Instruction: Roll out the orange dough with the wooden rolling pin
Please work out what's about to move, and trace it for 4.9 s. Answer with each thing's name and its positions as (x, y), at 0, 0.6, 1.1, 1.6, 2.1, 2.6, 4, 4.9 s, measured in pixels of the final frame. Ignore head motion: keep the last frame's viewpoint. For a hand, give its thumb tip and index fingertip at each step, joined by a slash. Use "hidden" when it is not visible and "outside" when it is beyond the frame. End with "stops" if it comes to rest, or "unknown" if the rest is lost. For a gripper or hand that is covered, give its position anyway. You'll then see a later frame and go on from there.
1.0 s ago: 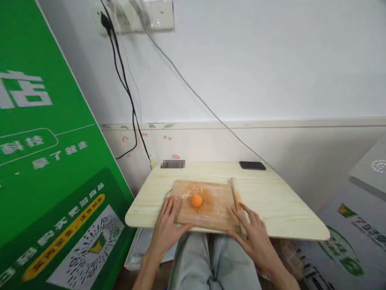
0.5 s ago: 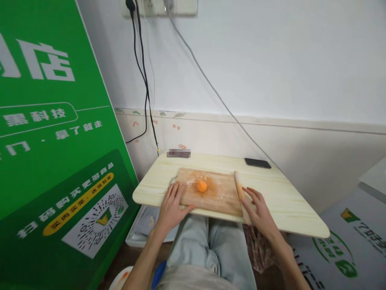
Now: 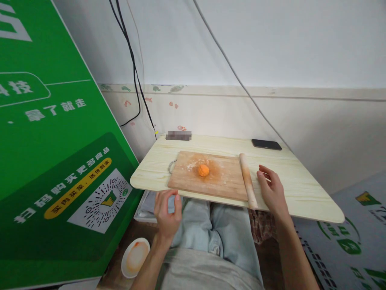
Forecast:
left hand: (177, 194)/(179, 190) (185, 159)/(188, 164) (190, 158)/(191, 156) (188, 158)/(190, 157) (188, 158)/(190, 158) (188, 158)/(190, 158) (181, 149)/(184, 144) (182, 150)/(183, 143)
right hand: (259, 171)/(258, 166) (259, 172)/(258, 169) (260, 172)/(258, 171) (259, 172)/(257, 171) (259, 172)/(256, 172) (259, 172)/(256, 172) (186, 159)/(190, 154) (186, 158)/(189, 148)

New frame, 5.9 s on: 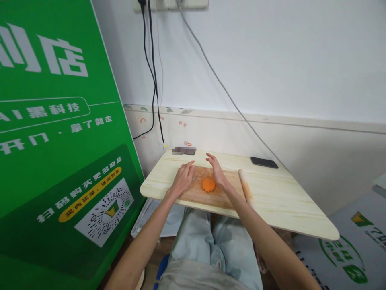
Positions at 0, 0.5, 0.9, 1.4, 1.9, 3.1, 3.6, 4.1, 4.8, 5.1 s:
left hand: (192, 166)/(195, 161) (205, 182)/(210, 180) (206, 183)/(211, 183) (204, 185)/(210, 184) (207, 190)/(209, 185) (203, 160)/(205, 154) (221, 160)/(217, 152) (215, 159)/(212, 153) unknown
right hand: (211, 159)/(206, 153) (214, 186)/(208, 184) (214, 186)/(207, 185) (213, 187)/(207, 186) (210, 188)/(207, 187) (194, 172)/(192, 164) unknown

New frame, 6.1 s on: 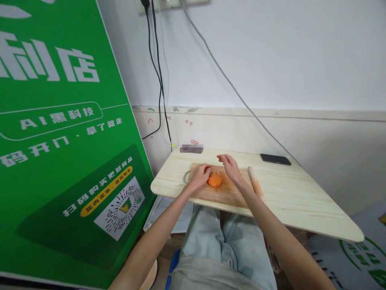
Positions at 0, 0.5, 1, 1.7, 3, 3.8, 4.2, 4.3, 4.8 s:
orange dough: (214, 180) (218, 176) (226, 185) (224, 183) stops
wooden rolling pin: (256, 184) (256, 184) (258, 192) (231, 172) (222, 179) (222, 185) (221, 188) (222, 186) (221, 179)
left hand: (209, 168)/(212, 167) (216, 177)/(217, 172) (218, 190)/(227, 189) (207, 171)/(211, 167) (213, 169)/(214, 166) (212, 175)/(212, 173) (212, 178)/(213, 176) (212, 177)/(213, 175) (211, 169)/(212, 166)
right hand: (222, 157)/(217, 159) (257, 185)/(255, 181) (257, 196)/(257, 191) (237, 179)/(232, 175) (233, 173)/(230, 166) (234, 180)/(232, 171) (234, 184)/(231, 175) (234, 182)/(231, 174) (234, 174)/(232, 169)

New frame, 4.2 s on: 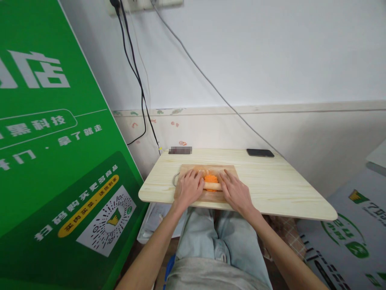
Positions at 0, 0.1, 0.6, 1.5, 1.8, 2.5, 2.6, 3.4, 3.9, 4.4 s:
wooden rolling pin: (211, 186) (211, 184) (211, 178) (211, 174) (211, 175) (211, 180) (211, 180) (211, 180) (211, 185) (211, 185)
left hand: (201, 178)/(203, 175) (201, 177)/(203, 174) (200, 168)/(201, 166) (201, 163)/(201, 160) (201, 164)/(202, 161) (202, 169)/(202, 167) (202, 169)/(202, 168) (202, 171)/(201, 170) (202, 177)/(202, 175) (200, 175)/(200, 172)
right hand: (223, 181)/(219, 173) (222, 179)/(219, 172) (222, 171)/(220, 166) (222, 166)/(220, 162) (222, 167)/(221, 163) (222, 173)/(220, 170) (222, 173)/(220, 170) (221, 173)/(220, 174) (221, 180)/(219, 177) (220, 178)/(219, 173)

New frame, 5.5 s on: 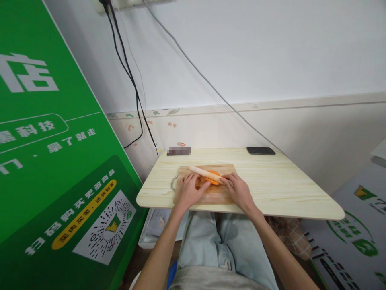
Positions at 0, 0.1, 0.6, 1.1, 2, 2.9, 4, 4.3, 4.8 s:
wooden rolling pin: (212, 176) (212, 176) (212, 174) (217, 171) (211, 172) (211, 174) (211, 182) (211, 184) (212, 187)
left hand: (206, 181)/(201, 178) (208, 183)/(202, 178) (205, 181)/(200, 178) (204, 180)/(201, 175) (195, 165)/(197, 165) (197, 166)/(199, 164) (198, 176)/(196, 169) (197, 180)/(196, 171) (198, 184)/(197, 174)
right hand: (222, 177)/(220, 178) (222, 177)/(219, 178) (224, 176)/(221, 177) (227, 173)/(225, 177) (219, 170)/(218, 173) (223, 166)/(223, 160) (224, 177)/(224, 168) (225, 182)/(225, 171) (225, 187)/(226, 175)

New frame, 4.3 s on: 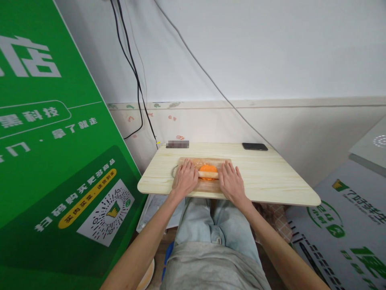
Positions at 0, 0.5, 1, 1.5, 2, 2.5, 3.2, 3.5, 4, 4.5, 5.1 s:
wooden rolling pin: (208, 175) (208, 177) (209, 170) (208, 164) (208, 163) (208, 165) (208, 166) (208, 166) (208, 167) (208, 172) (208, 174)
left hand: (196, 170)/(194, 163) (196, 174)/(196, 165) (197, 161)/(196, 157) (197, 155)/(197, 151) (197, 156)/(197, 154) (197, 157)/(197, 156) (197, 158)/(197, 159) (197, 159)/(197, 159) (197, 160)/(198, 161) (199, 166)/(199, 161) (203, 173)/(200, 163)
right hand: (221, 172)/(222, 163) (221, 177)/(222, 166) (220, 163)/(220, 158) (217, 158)/(217, 154) (218, 157)/(218, 154) (217, 157)/(218, 155) (218, 159)/(218, 157) (218, 160)/(217, 159) (219, 163)/(220, 158) (218, 168)/(219, 162) (216, 172)/(219, 164)

